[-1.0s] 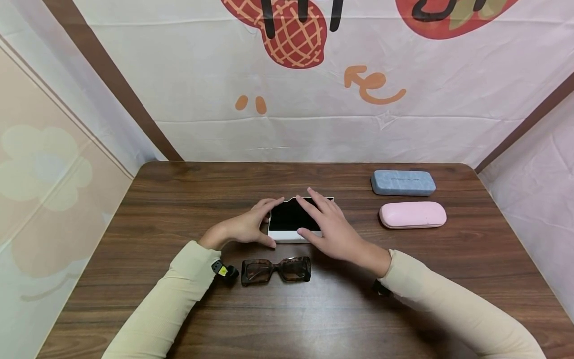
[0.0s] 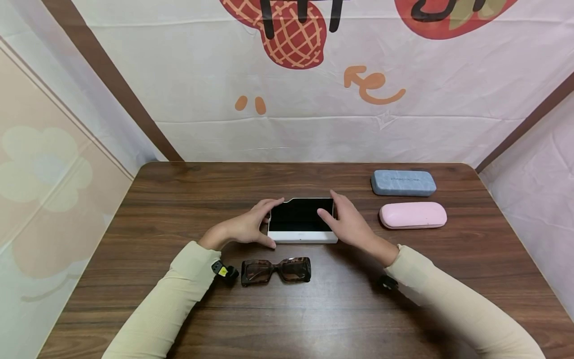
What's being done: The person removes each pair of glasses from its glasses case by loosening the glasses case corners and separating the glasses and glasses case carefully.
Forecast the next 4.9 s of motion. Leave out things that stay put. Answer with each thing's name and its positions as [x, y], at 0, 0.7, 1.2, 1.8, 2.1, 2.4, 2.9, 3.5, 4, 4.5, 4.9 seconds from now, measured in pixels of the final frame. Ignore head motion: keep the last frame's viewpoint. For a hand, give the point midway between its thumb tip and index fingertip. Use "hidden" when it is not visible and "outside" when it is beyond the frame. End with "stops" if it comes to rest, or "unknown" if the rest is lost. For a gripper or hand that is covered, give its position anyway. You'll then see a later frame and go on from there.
right hand: [313, 200] [313, 201] [315, 201] [316, 204] [316, 208] [313, 209] [311, 216] [310, 225] stops

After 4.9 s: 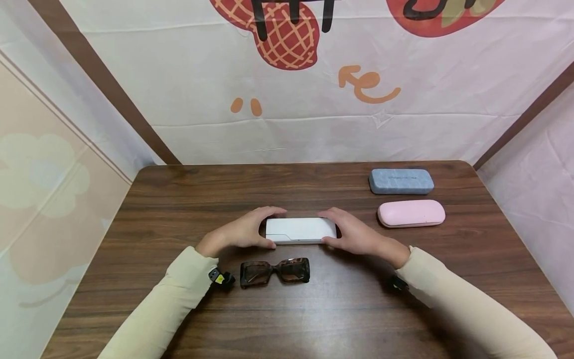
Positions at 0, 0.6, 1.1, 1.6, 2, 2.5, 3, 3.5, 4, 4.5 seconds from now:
white rectangular glasses case: [300, 230] [301, 230] [301, 229] [301, 230] [299, 222] [298, 217] [294, 209] [291, 201] [283, 188] [280, 180]
left hand: [270, 229] [269, 230] [269, 231] [269, 230] [266, 222] [265, 217] [262, 209] [257, 201] [250, 188] [249, 178]
right hand: [307, 226] [309, 226] [309, 227] [310, 226] [309, 220] [308, 213] [305, 206] [301, 197] [293, 185] [290, 175]

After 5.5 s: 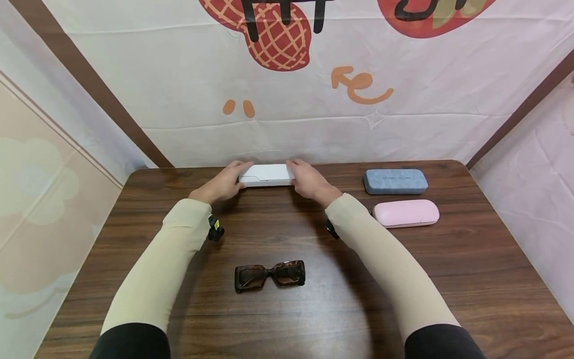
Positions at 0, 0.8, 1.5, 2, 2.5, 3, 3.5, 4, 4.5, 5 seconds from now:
left hand: [238, 173] [238, 173] [242, 175] [246, 169] [251, 167] [263, 172] [278, 178] [298, 184] [316, 186] [335, 188]
right hand: [278, 170] [277, 172] [275, 172] [271, 171] [276, 172] [283, 177] [300, 182] [323, 189] [338, 190] [360, 189]

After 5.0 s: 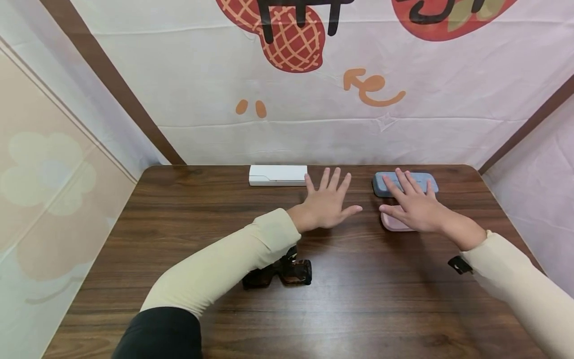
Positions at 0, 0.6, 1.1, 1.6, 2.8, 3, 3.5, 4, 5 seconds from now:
pink glasses case: [404, 221] [404, 221] [404, 221] [407, 215] [402, 214] [401, 214] [403, 213] [406, 212] [396, 208]
left hand: [345, 189] [374, 201] [392, 211] [390, 217] [386, 214] [386, 213] [387, 214] [387, 213] [377, 214]
right hand: [369, 191] [396, 195] [416, 201] [416, 214] [416, 215] [417, 216] [417, 216] [420, 214] [412, 211]

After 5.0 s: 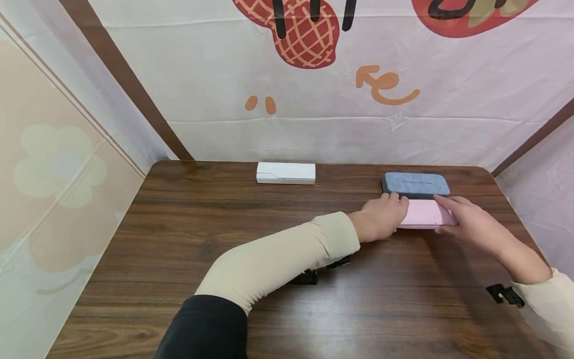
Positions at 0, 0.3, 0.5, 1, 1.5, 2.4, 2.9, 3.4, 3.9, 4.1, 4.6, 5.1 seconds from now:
pink glasses case: [421, 213] [416, 211] [410, 210] [395, 207] [382, 206] [353, 208] [339, 213] [332, 217] stops
left hand: [387, 215] [382, 213] [376, 213] [363, 209] [351, 207] [326, 208] [312, 211] [306, 217] stops
right hand: [423, 213] [419, 211] [413, 209] [400, 207] [386, 205] [359, 208] [345, 213] [338, 216] stops

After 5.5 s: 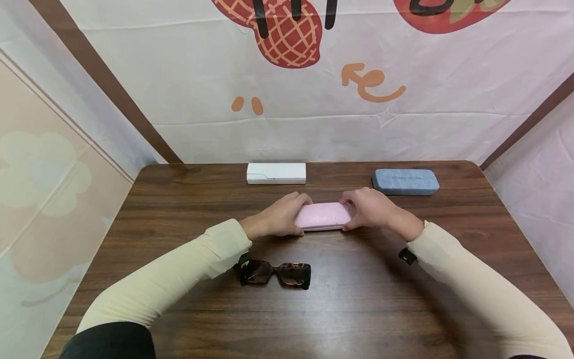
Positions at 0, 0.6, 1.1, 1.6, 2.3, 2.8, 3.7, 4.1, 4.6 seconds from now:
right hand: [329, 217] [330, 216] [331, 213] [332, 210] [330, 202] [331, 199] [331, 198] [331, 195] [332, 186]

